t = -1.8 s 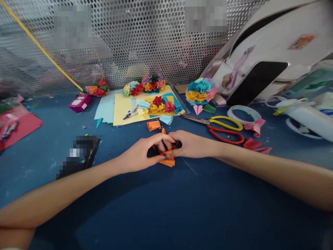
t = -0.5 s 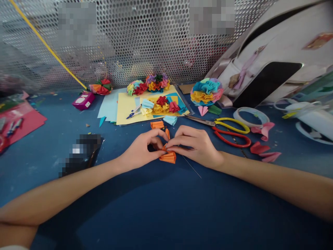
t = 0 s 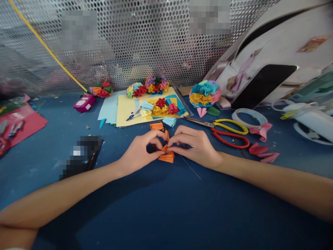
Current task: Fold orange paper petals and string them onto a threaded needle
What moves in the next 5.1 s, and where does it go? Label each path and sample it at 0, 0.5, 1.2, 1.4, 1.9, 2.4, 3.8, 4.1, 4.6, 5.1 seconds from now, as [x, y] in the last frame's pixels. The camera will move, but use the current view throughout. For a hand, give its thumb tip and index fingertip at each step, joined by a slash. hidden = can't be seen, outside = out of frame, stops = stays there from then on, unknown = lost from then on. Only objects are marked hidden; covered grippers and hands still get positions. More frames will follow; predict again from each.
left hand: [164, 151]/[166, 142] [163, 149]/[166, 138] [164, 150]/[165, 135] [164, 150]/[164, 135] [164, 150]/[165, 135] [163, 151]/[165, 136] [163, 142]/[165, 146] [165, 145]/[167, 144] [165, 144]/[166, 147] [165, 144]/[166, 149]
right hand: [168, 147]/[168, 146] [168, 147]/[166, 148] [168, 145]/[168, 149] [169, 146]/[166, 149] [168, 146]/[172, 145] [168, 146]/[173, 146] [171, 142]/[173, 143] stops

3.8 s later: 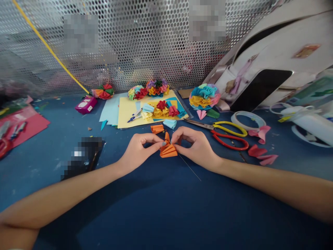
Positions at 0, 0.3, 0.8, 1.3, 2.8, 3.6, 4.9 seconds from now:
long thin metal needle: [192, 170] [192, 170] [192, 170] [192, 170] [192, 170] [187, 172] [172, 149]
right hand: [172, 143]/[174, 144] [172, 144]/[173, 144] [174, 144]/[174, 145] [173, 144]/[173, 145] [172, 140]/[172, 144] [180, 158]/[183, 158] [179, 146]/[181, 149]

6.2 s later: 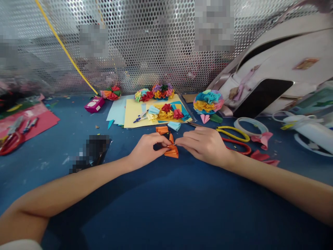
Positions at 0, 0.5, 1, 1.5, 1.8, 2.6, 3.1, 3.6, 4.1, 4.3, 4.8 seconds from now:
bunch of folded orange paper petals: [172, 151] [173, 152] [170, 157] [169, 155] [170, 154] [169, 153] [170, 153] [173, 155] [172, 159] [174, 157] [173, 161]
left hand: [168, 148]/[171, 148] [168, 147]/[173, 147] [167, 149]/[171, 152] [166, 147]/[171, 152] [168, 148]/[171, 151] [167, 148]/[167, 150] [169, 148]/[167, 151] [174, 148]/[169, 149] [172, 151]/[170, 158] [172, 152]/[173, 154] [171, 154]/[170, 157]
right hand: [181, 142]/[178, 143] [180, 142]/[177, 144] [180, 144]/[176, 148] [177, 145]/[176, 145] [178, 142]/[178, 142] [179, 144]/[178, 144] [175, 145]/[175, 147] [176, 146]/[176, 149] [175, 151]/[177, 156] [178, 152]/[178, 154] [177, 153]/[178, 157]

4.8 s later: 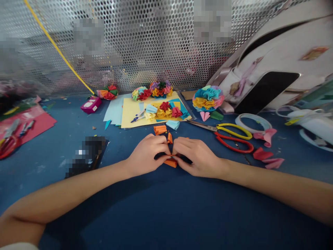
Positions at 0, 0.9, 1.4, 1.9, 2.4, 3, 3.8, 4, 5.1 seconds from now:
bunch of folded orange paper petals: [171, 162] [171, 160] [171, 159] [173, 155] [171, 153] [172, 156] [168, 149] [168, 150] [169, 146]
long thin metal needle: hidden hidden hidden hidden hidden hidden [196, 143] [188, 156] [194, 166]
left hand: [169, 155]/[168, 158] [170, 155]/[171, 157] [168, 155]/[167, 157] [168, 153]/[170, 154] [166, 150]/[167, 153] [168, 152]/[171, 154] [162, 148]/[166, 147] [162, 147]/[165, 148] [166, 152]/[162, 142]
right hand: [175, 154]/[176, 158] [174, 156]/[177, 158] [173, 154]/[174, 156] [175, 148]/[173, 152] [174, 150]/[173, 150] [177, 151]/[177, 153] [188, 119]/[193, 133] [177, 138]/[179, 145] [175, 148]/[173, 143]

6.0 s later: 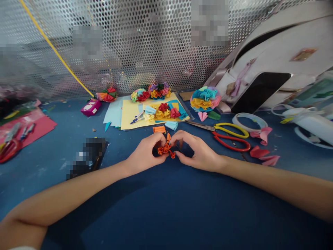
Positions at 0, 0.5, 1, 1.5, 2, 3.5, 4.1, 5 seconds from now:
bunch of folded orange paper petals: [166, 151] [167, 148] [170, 163] [173, 173] [170, 148] [171, 155] stops
left hand: [166, 153]/[163, 149] [165, 152]/[164, 148] [168, 148]/[170, 150] [168, 166]/[170, 163] [163, 150]/[166, 149] [168, 153]/[172, 152] [166, 147]/[169, 148] [174, 159]/[170, 152]
right hand: [177, 152]/[171, 145] [174, 149]/[171, 144] [173, 157]/[172, 158] [174, 162]/[169, 165] [173, 151]/[172, 146] [172, 151]/[179, 153] [172, 150]/[179, 153] [170, 152]/[176, 154]

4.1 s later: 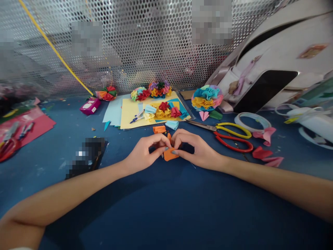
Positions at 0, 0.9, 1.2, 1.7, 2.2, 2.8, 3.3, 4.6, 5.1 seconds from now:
left hand: [167, 148]/[170, 148] [175, 160]/[171, 153] [175, 162]/[170, 153] [172, 154]/[170, 150] [166, 149]/[167, 148] [171, 155]/[167, 151] [169, 152]/[167, 149] stops

